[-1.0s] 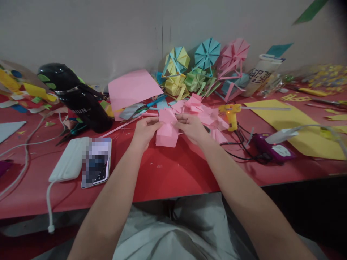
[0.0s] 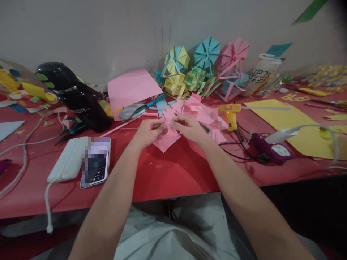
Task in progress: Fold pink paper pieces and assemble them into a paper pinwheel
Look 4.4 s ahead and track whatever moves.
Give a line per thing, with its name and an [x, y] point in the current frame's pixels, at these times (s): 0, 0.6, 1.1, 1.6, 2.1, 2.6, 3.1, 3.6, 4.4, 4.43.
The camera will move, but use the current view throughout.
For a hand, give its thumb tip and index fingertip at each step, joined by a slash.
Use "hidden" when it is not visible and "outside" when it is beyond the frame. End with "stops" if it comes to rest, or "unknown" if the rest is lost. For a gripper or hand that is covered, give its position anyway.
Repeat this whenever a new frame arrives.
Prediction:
pink folded paper pinwheel assembly: [166, 132] [170, 131] [171, 130] [170, 130] [166, 130] [166, 130] [168, 130] [168, 129] [165, 124] [165, 124]
left hand: [169, 127]/[170, 129] [172, 131]/[173, 127] [169, 132]/[174, 124] [170, 128]/[176, 125] [165, 127]/[168, 124] [163, 126]/[168, 122] [170, 125]/[170, 123] [167, 125]/[171, 124] [160, 119]/[163, 116] [160, 119]/[163, 116]
right hand: [169, 123]/[169, 127] [171, 127]/[173, 127] [171, 124]/[175, 128] [171, 122]/[176, 128] [166, 134]/[166, 124] [167, 126]/[164, 127] [168, 125]/[167, 125] [168, 123]/[176, 126] [171, 120]/[174, 123] [171, 120]/[174, 123]

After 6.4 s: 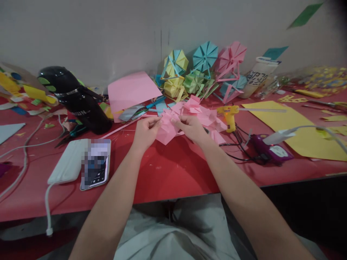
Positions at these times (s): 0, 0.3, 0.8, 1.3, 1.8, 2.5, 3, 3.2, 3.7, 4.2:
left hand: [163, 121]/[165, 120] [163, 122]/[165, 120] [170, 123]/[165, 118] [167, 120]/[165, 118] [167, 116]/[165, 120] [169, 121]/[165, 122] [168, 123]/[165, 121] [167, 124]/[165, 120] [155, 112]/[161, 114] [163, 124]/[154, 116]
right hand: [169, 119]/[178, 129] [172, 116]/[180, 128] [171, 117]/[179, 128] [170, 119]/[176, 128] [169, 122]/[178, 131] [171, 119]/[177, 129] [171, 119]/[176, 129] [171, 118]/[171, 118] [160, 142]/[161, 115] [171, 123]/[168, 116]

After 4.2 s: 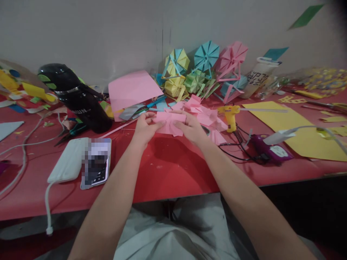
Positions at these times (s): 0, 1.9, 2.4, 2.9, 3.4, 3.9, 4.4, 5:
left hand: [164, 123]/[156, 116] [161, 121]/[159, 119] [162, 118]/[162, 122] unknown
right hand: [172, 123]/[169, 115] [170, 128]/[173, 130] [168, 134]/[161, 119] [172, 132]/[163, 122] [168, 125]/[169, 128] [170, 123]/[168, 127] [171, 123]/[169, 127] [172, 119]/[175, 114]

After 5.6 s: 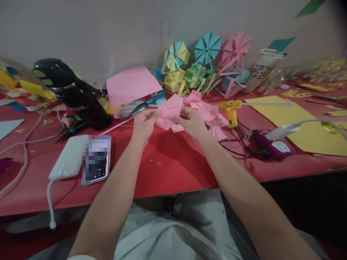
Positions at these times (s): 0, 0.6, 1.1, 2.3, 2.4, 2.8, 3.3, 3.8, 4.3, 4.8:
pink folded paper pinwheel assembly: [169, 113] [162, 110] [169, 111] [169, 111] [171, 111] [171, 112] [170, 112] [170, 111] stops
left hand: [163, 111]/[164, 112] [154, 109]/[156, 110] [161, 109]/[162, 112] [166, 113]/[164, 110] [167, 113]/[167, 112] [165, 111]/[165, 112] [167, 113]/[165, 112] [161, 110]/[163, 111] [166, 114]/[165, 111] [160, 109]/[161, 109]
right hand: [169, 116]/[170, 113] [182, 103]/[180, 110] [171, 110]/[176, 122] [170, 111]/[172, 120] [170, 113]/[171, 119] [170, 112]/[173, 122] [169, 111]/[175, 122] [168, 115]/[171, 120] stops

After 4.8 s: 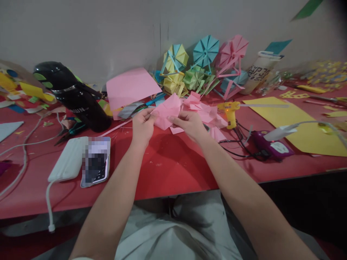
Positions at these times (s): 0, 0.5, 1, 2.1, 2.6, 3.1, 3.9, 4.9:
pink folded paper pinwheel assembly: [167, 112] [169, 110] [170, 114] [168, 119] [167, 119] [167, 117] [165, 118] [169, 121]
left hand: [160, 111]/[160, 111] [161, 113]/[160, 113] [161, 112]/[162, 115] [166, 125]/[167, 118] [164, 123]/[166, 118] [164, 117]/[164, 114] [163, 121]/[159, 113] [165, 118]/[165, 119]
right hand: [168, 117]/[172, 122] [178, 107]/[176, 116] [171, 114]/[176, 123] [168, 121]/[167, 124] [168, 121]/[167, 123] [175, 125]/[168, 124] [176, 115]/[177, 113] [169, 116]/[167, 115]

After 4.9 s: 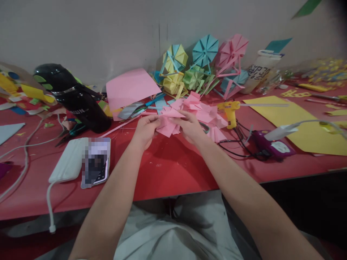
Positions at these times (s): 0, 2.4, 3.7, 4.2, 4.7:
pink folded paper pinwheel assembly: [169, 121] [164, 122] [167, 118] [169, 119] [168, 114]
left hand: [165, 118]/[165, 119] [159, 112]/[157, 117] [160, 116]/[162, 119] [166, 126]/[168, 117] [167, 123]/[168, 121]
right hand: [168, 117]/[167, 115] [173, 121]/[166, 121] [170, 115]/[176, 115] [172, 121]/[171, 123] [168, 122]/[168, 123]

